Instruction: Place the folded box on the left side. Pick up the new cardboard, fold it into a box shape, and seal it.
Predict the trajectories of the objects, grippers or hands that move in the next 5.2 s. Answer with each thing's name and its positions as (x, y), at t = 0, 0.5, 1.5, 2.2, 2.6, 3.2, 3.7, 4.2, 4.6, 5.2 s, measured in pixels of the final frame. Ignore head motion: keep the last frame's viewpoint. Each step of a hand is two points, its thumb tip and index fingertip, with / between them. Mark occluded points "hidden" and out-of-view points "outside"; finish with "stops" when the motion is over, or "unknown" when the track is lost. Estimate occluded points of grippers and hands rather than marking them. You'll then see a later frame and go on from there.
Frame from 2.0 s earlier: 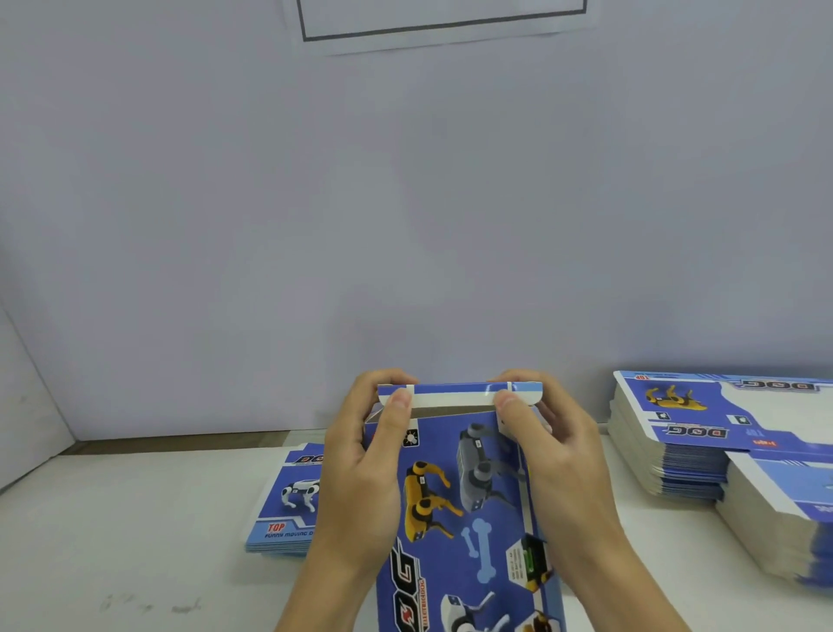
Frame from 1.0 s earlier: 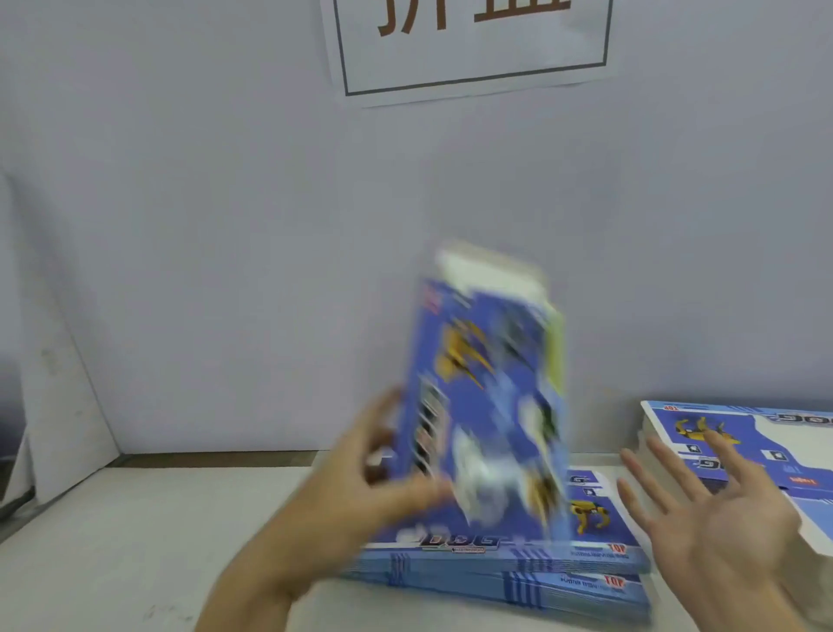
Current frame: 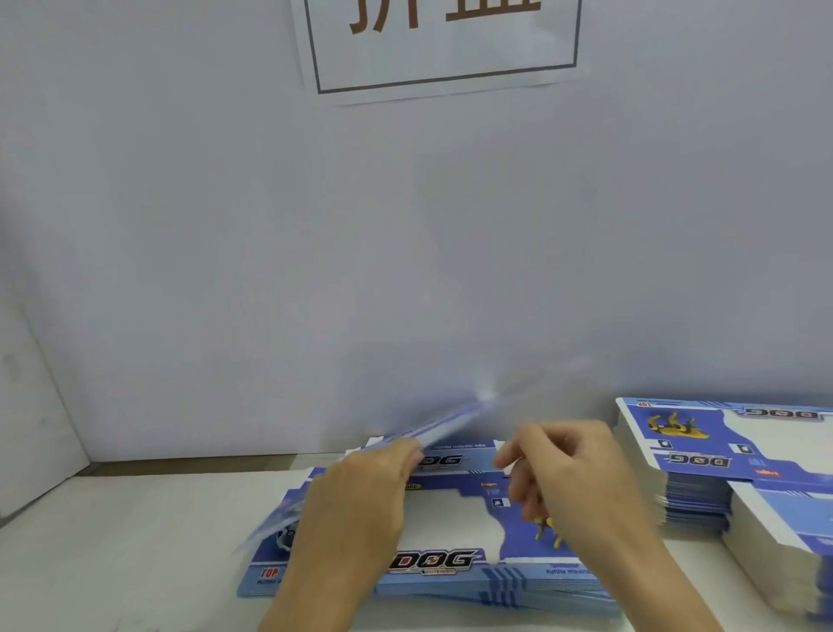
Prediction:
blue robot dog toy box: (423, 440) (493, 418) (549, 381) (479, 474) (483, 497) (476, 494) (476, 481) (471, 482) (471, 483) (436, 455)
left hand: (415, 439)/(426, 429) (428, 395)/(365, 324) (554, 488)/(528, 325) (481, 389)/(356, 282) (423, 348)/(421, 388) (387, 373)/(396, 359) (426, 370)/(416, 337) (395, 369)/(413, 355) (439, 425)/(440, 382) (382, 363)/(365, 333)
right hand: (515, 430)/(496, 469) (556, 392)/(551, 347) (520, 374)/(577, 294) (518, 392)/(558, 304) (560, 325)/(499, 354) (533, 368)/(505, 357) (534, 381)/(503, 345) (527, 364)/(516, 347) (551, 420)/(503, 391) (476, 379)/(515, 317)

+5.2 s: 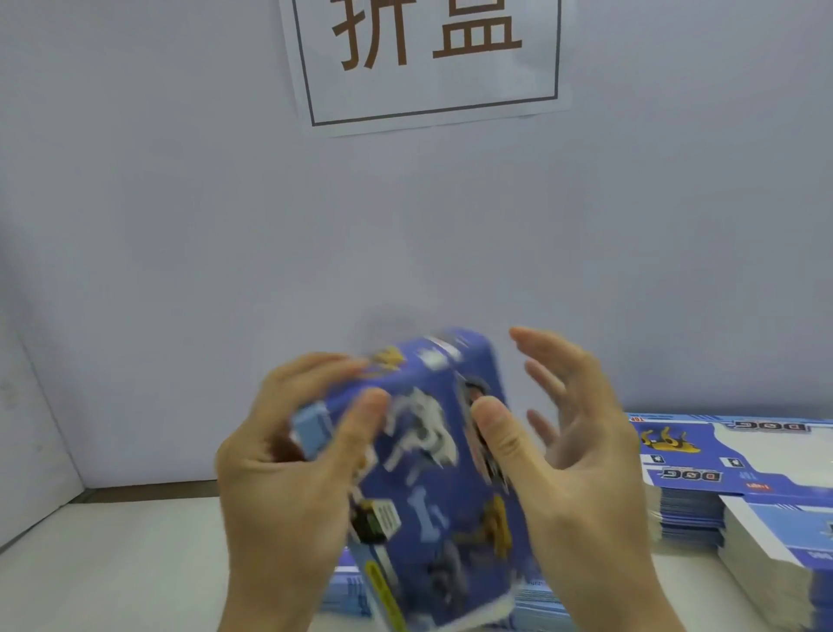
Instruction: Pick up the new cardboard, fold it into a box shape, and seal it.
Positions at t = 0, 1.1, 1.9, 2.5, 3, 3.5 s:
blue robot dog toy box: (427, 482) (440, 513) (458, 537) (465, 531) (463, 561) (463, 568)
left hand: (373, 395)/(357, 363) (401, 416)/(376, 375) (385, 418)/(395, 380) (349, 399)/(399, 362) (422, 477)/(439, 485) (431, 465)/(422, 422)
right hand: (464, 406)/(500, 345) (447, 455)/(494, 366) (505, 445)/(495, 430) (525, 420)/(523, 358) (504, 451)/(488, 449) (483, 456)/(473, 428)

